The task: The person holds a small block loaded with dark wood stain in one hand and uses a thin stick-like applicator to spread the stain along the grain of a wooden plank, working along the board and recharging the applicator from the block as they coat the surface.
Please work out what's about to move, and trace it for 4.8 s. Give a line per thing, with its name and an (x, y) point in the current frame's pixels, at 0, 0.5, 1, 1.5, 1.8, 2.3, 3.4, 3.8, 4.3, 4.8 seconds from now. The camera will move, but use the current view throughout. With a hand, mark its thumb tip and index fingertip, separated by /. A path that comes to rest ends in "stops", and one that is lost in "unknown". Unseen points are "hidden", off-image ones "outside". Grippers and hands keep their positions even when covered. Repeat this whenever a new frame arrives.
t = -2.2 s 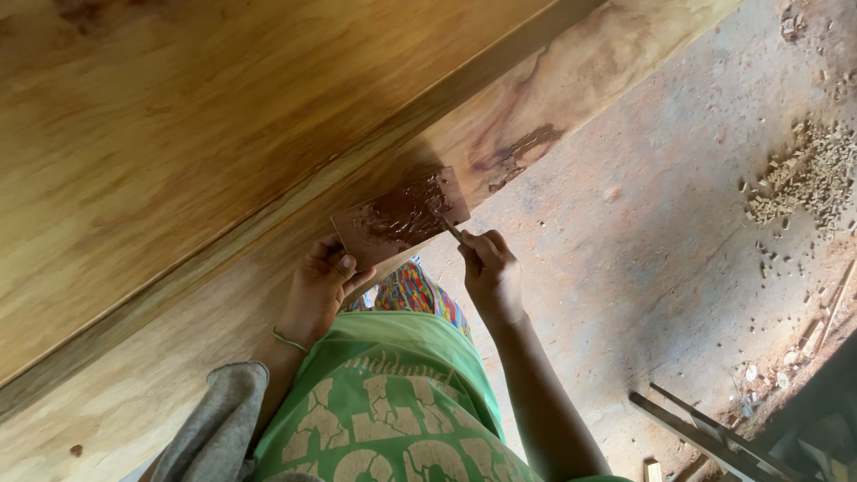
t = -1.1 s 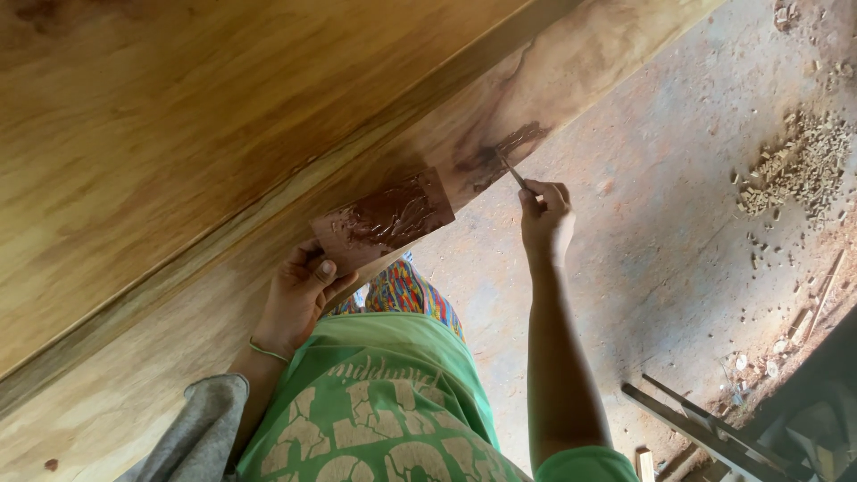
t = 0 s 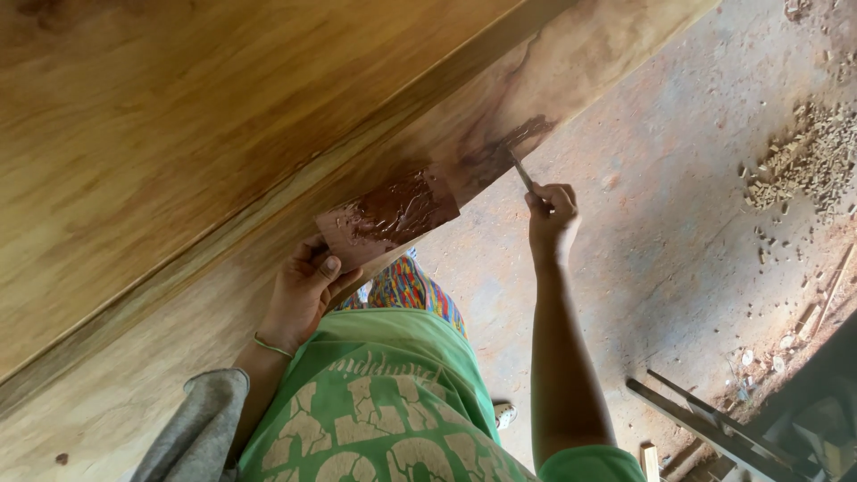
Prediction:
thin wooden applicator stick: (524, 175) (532, 174) (531, 178) (522, 186) (518, 184) (518, 179) (529, 180) (502, 210) (446, 240) (425, 239)
right hand: (529, 193)/(532, 188) (539, 194)/(541, 187) (537, 193)/(540, 189) (527, 199)/(529, 196) (521, 201)/(523, 197) (525, 197)/(525, 193) (538, 202)/(543, 197) (513, 229)/(517, 225) (450, 242)/(449, 238) (438, 249)/(435, 246)

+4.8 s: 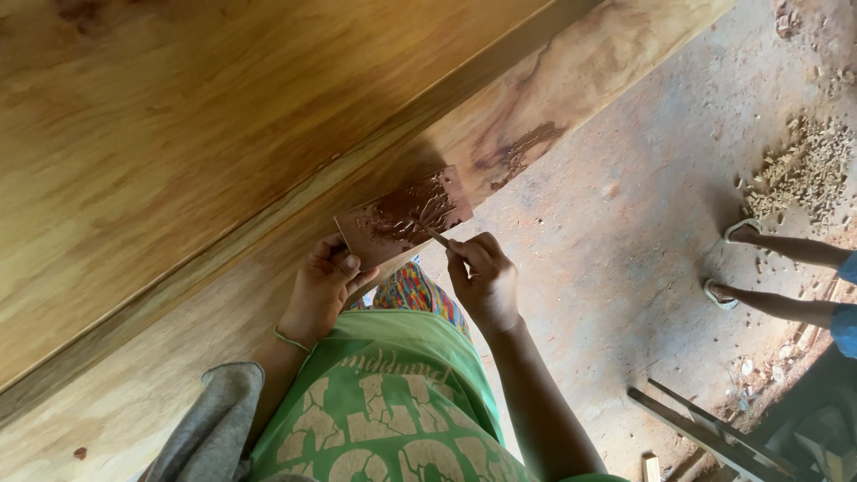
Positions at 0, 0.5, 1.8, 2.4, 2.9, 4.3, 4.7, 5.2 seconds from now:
thin wooden applicator stick: (441, 238) (473, 235) (557, 155) (558, 150) (548, 161) (545, 167) (526, 168) (534, 165)
left hand: (356, 256)/(352, 238) (355, 259)/(353, 239) (345, 266)/(346, 243) stops
right hand: (454, 248)/(451, 245) (487, 249)/(484, 245) (561, 170)/(565, 163) (559, 163)/(562, 158) (551, 173)/(553, 168) (547, 175)/(550, 166) (536, 184)/(537, 178) (545, 181)/(542, 175)

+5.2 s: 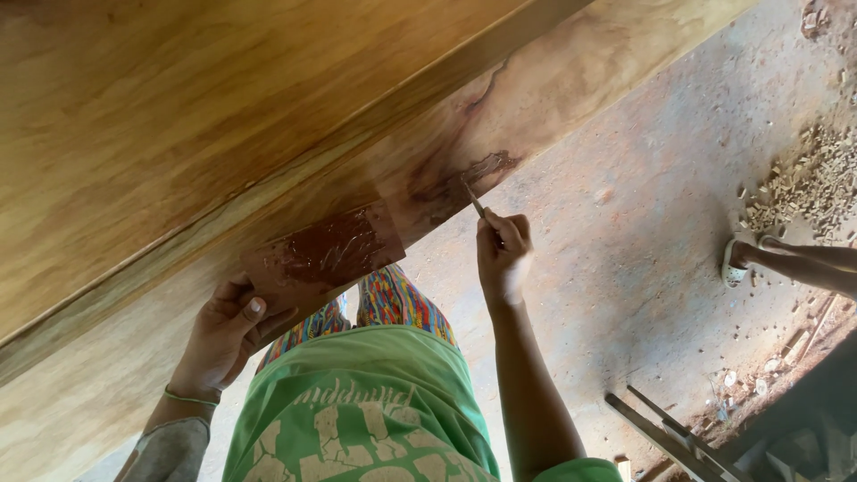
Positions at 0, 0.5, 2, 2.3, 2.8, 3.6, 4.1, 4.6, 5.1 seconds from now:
thin wooden applicator stick: (475, 202) (458, 224) (476, 214) (459, 224) (452, 226) (483, 210) (473, 217) (476, 221) (469, 228)
right hand: (487, 220)/(483, 214) (466, 235)/(461, 231) (485, 223)/(481, 217) (471, 236)/(465, 234) (465, 237)/(460, 234) (494, 225)/(487, 224) (484, 235)/(480, 232) (484, 239)/(480, 236) (481, 245)/(479, 240)

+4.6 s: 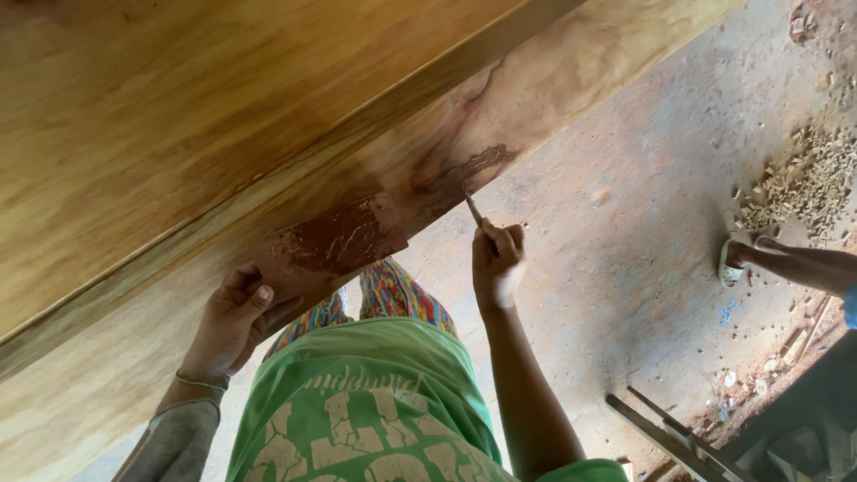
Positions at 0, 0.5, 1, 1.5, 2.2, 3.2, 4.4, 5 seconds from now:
small rectangular block with brown stain paste: (328, 246) (327, 246) (327, 249) (328, 250) (328, 248) (329, 193) (379, 27) (378, 31)
thin wooden applicator stick: (475, 212) (469, 219) (469, 225) (454, 222) (459, 224) (457, 195) outside (427, 11)
left hand: (267, 293)/(259, 273) (266, 293)/(258, 278) (266, 292)/(258, 275) (264, 292)/(255, 275) (267, 291)/(257, 273) (275, 244)/(278, 211) (334, 86)/(321, 63) (376, 82)/(324, 52)
right hand: (484, 229)/(480, 226) (481, 235)/(479, 230) (484, 242)/(483, 238) (463, 236)/(462, 235) (466, 237)/(468, 229) (467, 225)/(469, 201) outside (458, 12)/(446, 9)

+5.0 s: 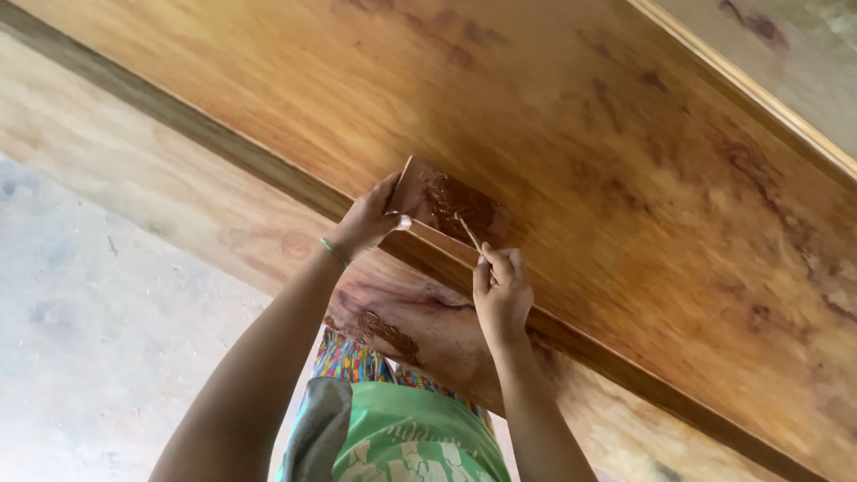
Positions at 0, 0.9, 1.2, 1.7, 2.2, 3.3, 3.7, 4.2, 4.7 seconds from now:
thin wooden applicator stick: (471, 236) (504, 309) (483, 304) (466, 304) (460, 308) (460, 315) (458, 293) (460, 291) (451, 283)
left hand: (412, 222)/(411, 175) (372, 203)/(361, 178) (396, 360)/(390, 341) (326, 439)/(323, 424) (324, 451)/(318, 437) (327, 462)/(321, 446) stops
right hand: (485, 259)/(480, 249) (516, 321)/(516, 307) (497, 314)/(491, 301) (482, 312)/(475, 302) (478, 321)/(469, 311) (472, 329)/(465, 318) (481, 294)/(472, 296) (474, 295)/(471, 295) (466, 278)/(467, 288)

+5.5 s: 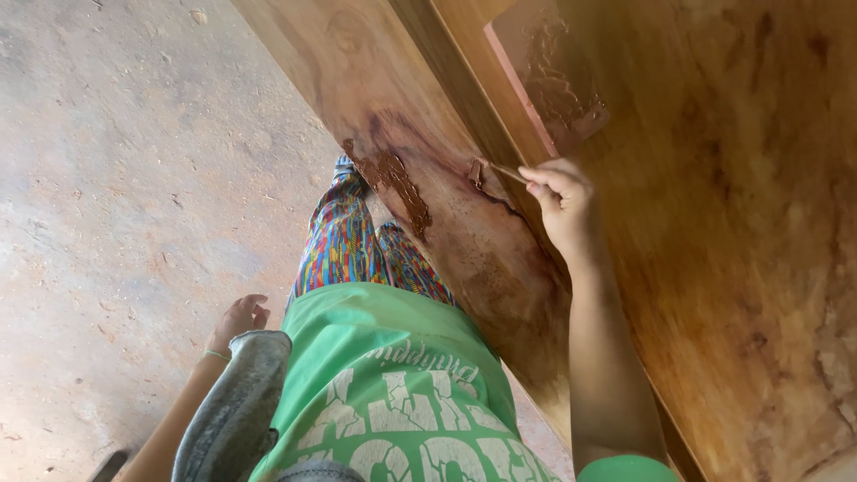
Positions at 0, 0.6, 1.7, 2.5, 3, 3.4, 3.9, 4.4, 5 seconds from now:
thin wooden applicator stick: (508, 171) (499, 182) (504, 186) (512, 208) (500, 194) (509, 201) (500, 195) (508, 213) (518, 213)
left hand: (262, 316)/(263, 299) (265, 312)/(266, 296) (266, 305)/(267, 292) (255, 318)/(254, 304) (257, 306)/(257, 294) (252, 308)/(254, 296) (257, 307)/(258, 294) (239, 287)/(240, 275) (154, 55)/(170, 52)
right hand: (524, 182)/(519, 173) (520, 188)/(513, 184) (523, 190)/(517, 185) (526, 210)/(531, 211) (521, 201)/(512, 199) (531, 207)/(524, 203) (518, 206)/(514, 205) (523, 223)/(525, 226) (538, 230)/(541, 233)

